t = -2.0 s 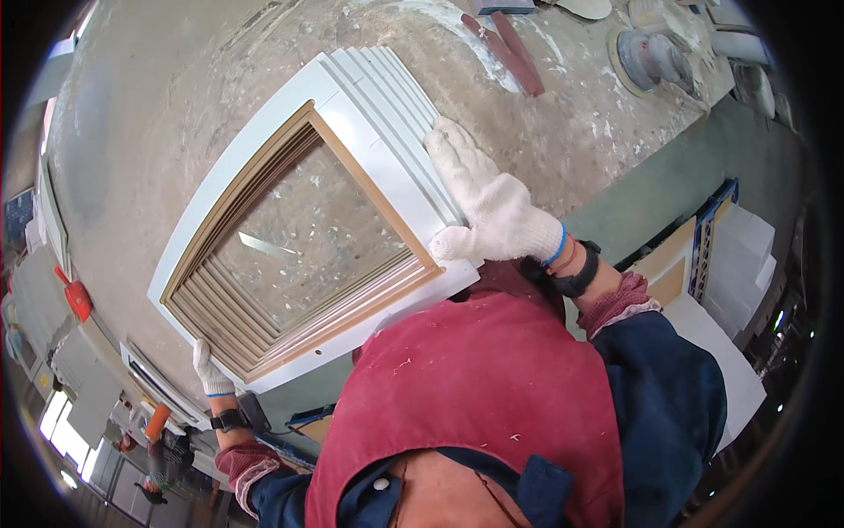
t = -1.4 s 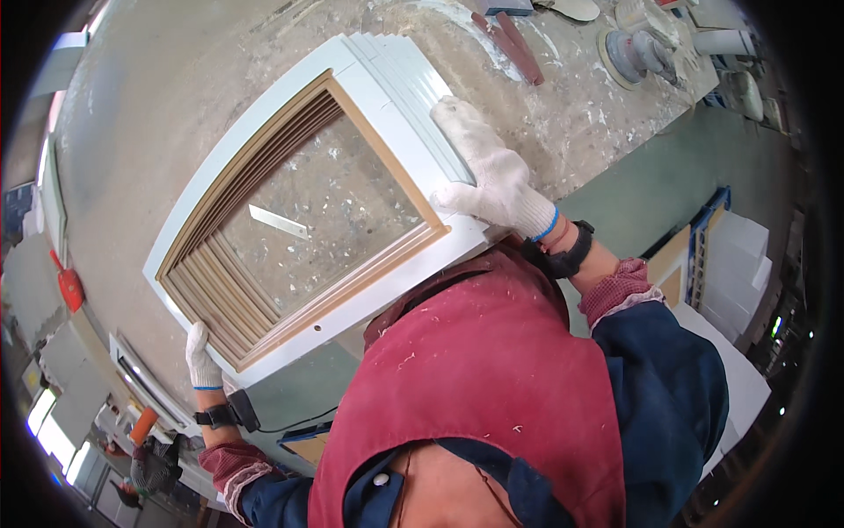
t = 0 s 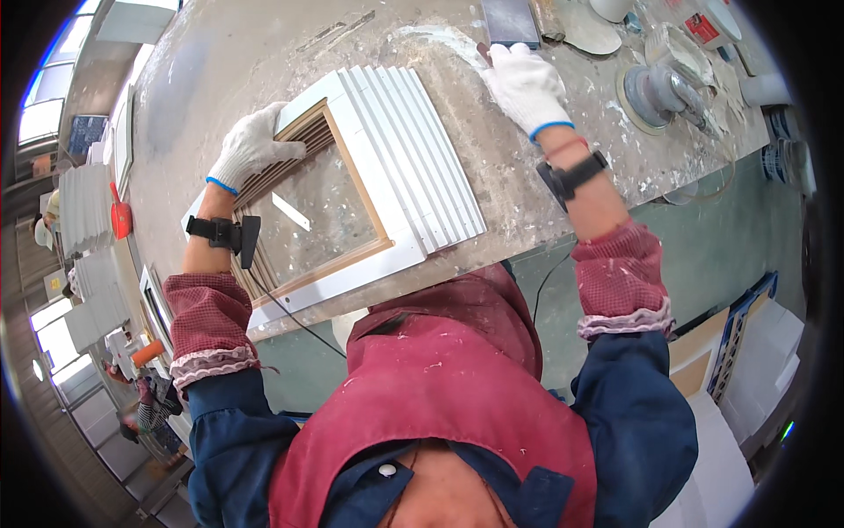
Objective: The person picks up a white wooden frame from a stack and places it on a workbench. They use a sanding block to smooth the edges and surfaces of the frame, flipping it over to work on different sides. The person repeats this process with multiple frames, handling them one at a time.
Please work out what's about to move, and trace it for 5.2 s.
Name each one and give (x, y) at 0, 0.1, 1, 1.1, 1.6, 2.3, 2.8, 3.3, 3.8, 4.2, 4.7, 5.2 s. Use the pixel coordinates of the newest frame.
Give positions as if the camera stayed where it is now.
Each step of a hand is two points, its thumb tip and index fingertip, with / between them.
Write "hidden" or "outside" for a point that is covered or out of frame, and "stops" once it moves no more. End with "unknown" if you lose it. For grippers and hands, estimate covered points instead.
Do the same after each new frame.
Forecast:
stack of white wooden frames: (340, 195) (338, 198) (326, 202) (323, 202) (326, 199) (332, 206) (338, 197) (339, 197) (341, 198) (339, 196) (342, 196) (346, 200)
folded reddish-brown sandpaper: (488, 55) (478, 59) (366, 140) (408, 222) (382, 182) (327, 81) (391, 161) (413, 141) (407, 134) (397, 114) (433, 140) (434, 143)
right hand: (484, 66)/(497, 55) (474, 68)/(485, 60) (366, 166)/(372, 157) (402, 229)/(406, 221) (373, 190)/(383, 175) (324, 115)/(341, 110) (378, 182)/(389, 171) (392, 164)/(403, 147) (384, 139)/(399, 137) (379, 128)/(392, 127) (419, 133)/(430, 137) (433, 141)/(441, 153)

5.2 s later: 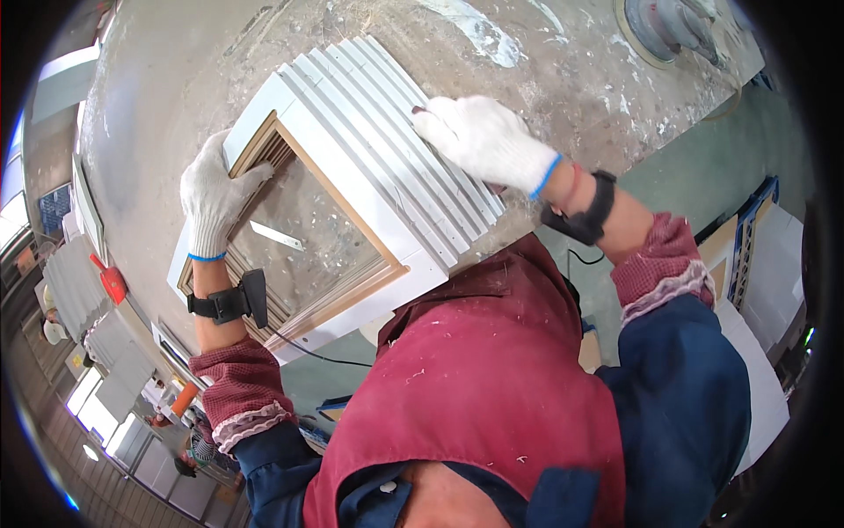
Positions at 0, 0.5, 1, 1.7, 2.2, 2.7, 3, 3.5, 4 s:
folded reddish-brown sandpaper: (421, 114) (475, 159) (467, 154) (419, 104) (349, 26) (317, 35) (392, 120) (361, 110) (298, 92)
right hand: (420, 113)/(430, 122) (395, 96)/(405, 103) (382, 80)/(403, 93) (436, 136)/(419, 114) (377, 57)/(355, 45) (361, 59)/(330, 43) (407, 143)/(380, 126) (393, 143)/(363, 133) (348, 135)/(316, 122)

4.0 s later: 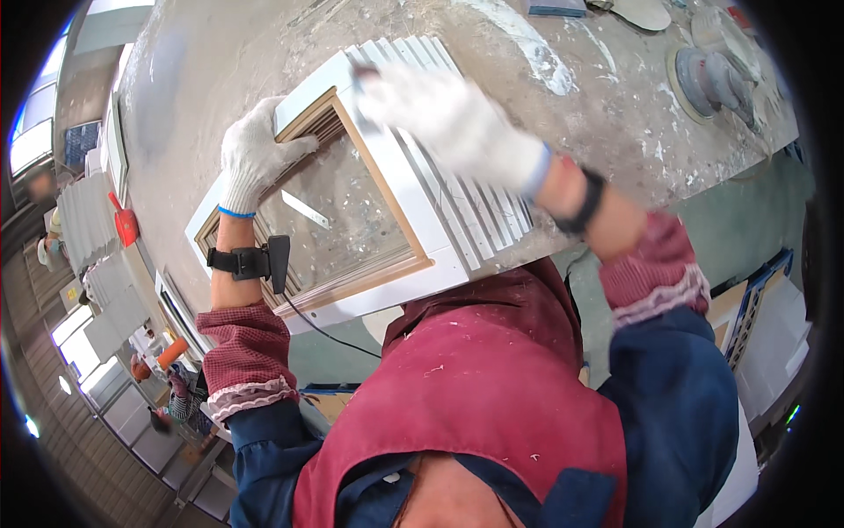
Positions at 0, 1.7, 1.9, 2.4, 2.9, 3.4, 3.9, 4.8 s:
stack of white wooden frames: (356, 185) (353, 191) (341, 200) (355, 210) (360, 216) (359, 215) (357, 219) (364, 196)
folded reddish-brown sandpaper: (363, 79) (453, 243) (424, 194) (456, 256) (445, 246) (455, 221) (464, 195) hidden
left hand: (312, 140)/(289, 106) (307, 131)/(288, 96) (314, 139)/(299, 114) (315, 135)/(301, 112) (313, 139)/(302, 106) (312, 134)/(296, 103) (314, 139)/(302, 101) (302, 118)/(285, 87)
right hand: (402, 130)/(374, 111) (464, 272)/(447, 261) (437, 239)/(429, 226) (451, 282)/(451, 268) (443, 254)/(442, 236) (444, 214)/(432, 194) (466, 228)/(453, 209) (481, 210)/(467, 192)

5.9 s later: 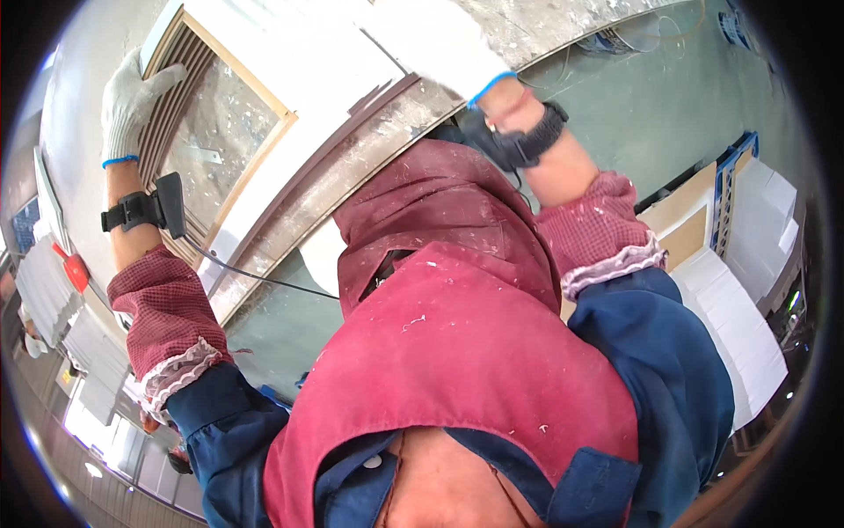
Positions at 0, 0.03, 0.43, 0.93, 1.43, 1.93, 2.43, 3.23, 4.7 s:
stack of white wooden frames: (261, 121) (260, 123) (261, 122) (255, 128) (258, 121) (257, 122) (256, 124) (250, 127) (239, 125)
folded reddish-brown sandpaper: hidden hidden hidden (419, 26) (411, 51) (393, 36) (427, 54) (351, 37) (370, 64)
right hand: (379, 39)/(371, 29) (381, 46)/(373, 36) (370, 36)/(374, 32) outside (422, 67)/(411, 53) (404, 53)/(392, 37) (419, 74)/(409, 57) (374, 66)/(347, 55) (385, 93)/(356, 87)

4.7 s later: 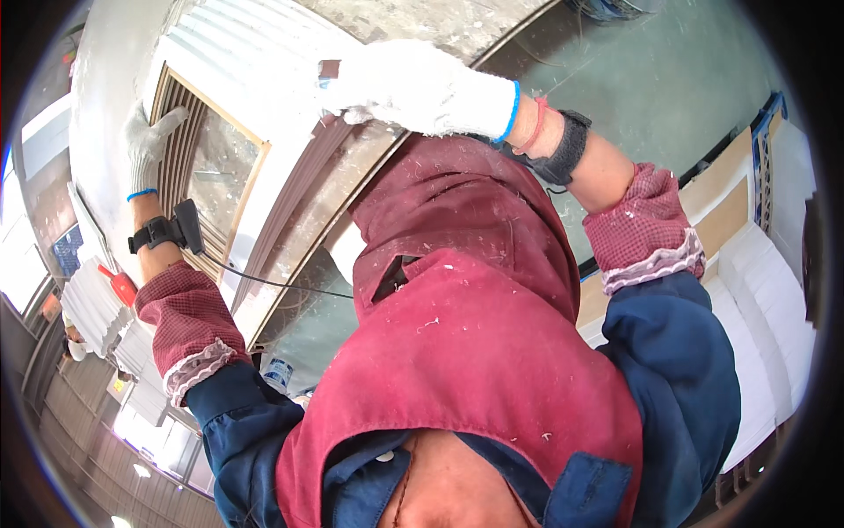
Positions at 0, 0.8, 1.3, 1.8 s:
stack of white wooden frames: (251, 143) (256, 143) (257, 145) (250, 162)
folded reddish-brown sandpaper: (328, 74) (287, 74) (233, 94) (292, 128)
right hand: (348, 98)/(323, 98) (312, 103)/(291, 107) (270, 135)/(263, 130) (313, 150)/(293, 149)

